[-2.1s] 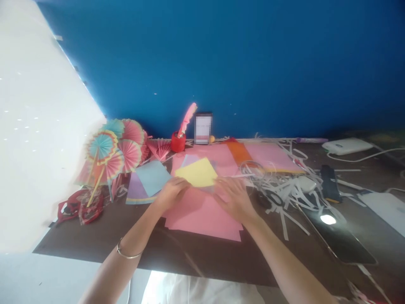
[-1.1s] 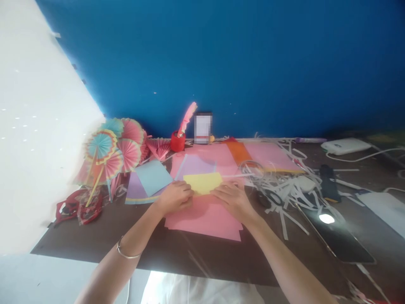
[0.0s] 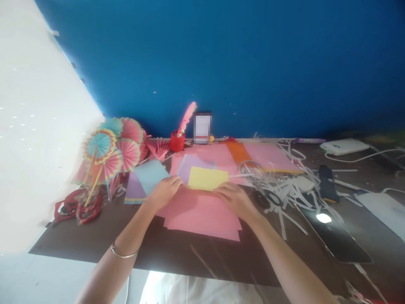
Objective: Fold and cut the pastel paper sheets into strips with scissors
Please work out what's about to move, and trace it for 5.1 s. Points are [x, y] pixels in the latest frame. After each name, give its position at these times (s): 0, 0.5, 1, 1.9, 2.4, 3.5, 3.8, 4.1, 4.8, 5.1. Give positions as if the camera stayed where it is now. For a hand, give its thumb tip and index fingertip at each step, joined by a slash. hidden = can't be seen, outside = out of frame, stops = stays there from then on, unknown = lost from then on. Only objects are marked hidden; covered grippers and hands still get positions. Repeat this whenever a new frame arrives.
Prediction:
yellow paper sheet: [208, 179] [201, 185] stops
left hand: [181, 188]/[182, 189] [191, 199]/[194, 200] [188, 196]/[190, 198] [186, 193]/[184, 195] [186, 196]/[196, 196] [184, 193]/[191, 187] [187, 192]/[190, 192] [191, 197]/[197, 194] [193, 198]/[201, 199] [189, 191]/[195, 193]
right hand: [216, 193]/[213, 195] [211, 199]/[210, 202] [210, 198]/[210, 202] [209, 193]/[212, 191] [209, 193]/[215, 196] [222, 195]/[220, 191] [210, 199]/[209, 201] [212, 194]/[209, 198] [207, 199]/[206, 204] [213, 196]/[217, 205]

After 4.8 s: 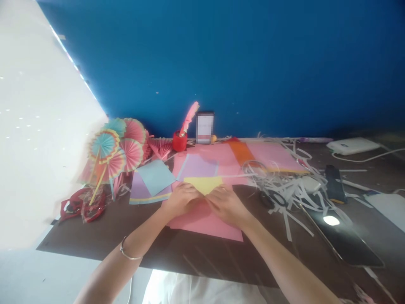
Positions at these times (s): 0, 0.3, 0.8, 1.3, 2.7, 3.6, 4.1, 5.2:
yellow paper sheet: [203, 186] [203, 184] [200, 181] [201, 185] [205, 174] [206, 171] stops
left hand: [196, 198]/[204, 199] [192, 190]/[197, 193] [193, 189]/[196, 191] [196, 197]/[194, 200] [192, 182]/[195, 181] [195, 187]/[194, 176] [192, 183]/[192, 175] [190, 183]/[190, 173]
right hand: [210, 198]/[209, 204] [216, 196]/[220, 206] [218, 191]/[213, 184] [214, 196]/[207, 198] [216, 193]/[211, 191] [221, 185]/[220, 180] [223, 185]/[220, 186] [222, 190]/[219, 193]

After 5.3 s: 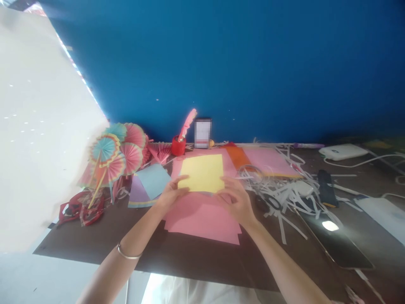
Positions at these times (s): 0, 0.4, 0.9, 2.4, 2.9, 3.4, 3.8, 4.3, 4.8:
yellow paper sheet: [202, 173] [200, 175] [201, 176] [195, 189] [193, 184] [184, 177] [172, 169] [180, 173] [180, 173]
black-handled scissors: [268, 199] [268, 199] [268, 199] hidden [279, 192] [258, 186] [210, 195] [208, 192] [207, 193]
left hand: [189, 189]/[188, 177] [191, 193]/[190, 175] [189, 193]/[189, 174] [189, 190]/[191, 183] [187, 186]/[189, 179] [180, 181]/[181, 174] [171, 175]/[168, 168] [178, 179]/[174, 172] [178, 179]/[174, 172]
right hand: [218, 193]/[217, 195] [219, 189]/[222, 184] [225, 185]/[226, 179] unknown

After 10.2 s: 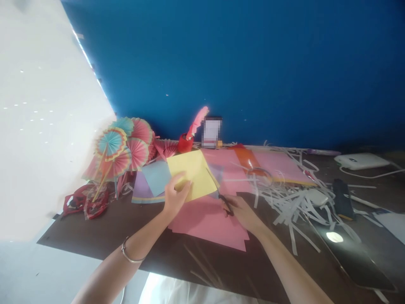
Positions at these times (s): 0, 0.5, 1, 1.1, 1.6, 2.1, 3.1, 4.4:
yellow paper sheet: [192, 176] [193, 176] [194, 178] [195, 178] [198, 180] [203, 185] [207, 189] [210, 193]
black-handled scissors: [220, 194] [220, 194] [220, 194] [220, 194] [223, 192] [228, 191] [231, 192] [233, 191]
left hand: [190, 182]/[186, 174] [190, 182]/[187, 174] [191, 183]/[189, 175] [192, 184]/[189, 176] [195, 186]/[192, 179] [200, 192]/[198, 184] [203, 197]/[202, 188] [204, 199]/[205, 191]
right hand: [220, 199]/[227, 209] [220, 201]/[227, 209] [221, 199]/[226, 209] [221, 199]/[227, 209] [222, 196]/[228, 209] [229, 194]/[224, 207] [231, 195]/[221, 196] [233, 192]/[218, 191]

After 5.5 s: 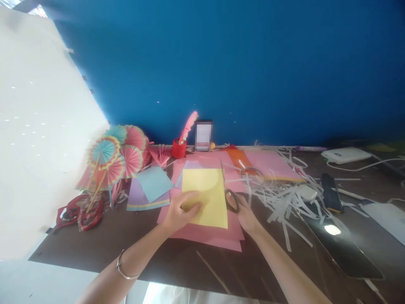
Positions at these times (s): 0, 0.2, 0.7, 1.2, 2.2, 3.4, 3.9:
yellow paper sheet: [204, 197] [204, 197] [181, 178] stops
black-handled scissors: [227, 191] [227, 191] [237, 186] [215, 204] [213, 202] stops
thin yellow paper strip: hidden hidden [219, 192] [236, 204] stops
left hand: [198, 205]/[200, 195] [199, 204]/[200, 195] [180, 184]/[176, 176] stops
right hand: [226, 192]/[213, 192] [225, 192]/[215, 195] [240, 182]/[230, 194] [213, 205]/[218, 218] [214, 202]/[216, 218] [212, 203]/[219, 217] [213, 204]/[223, 215]

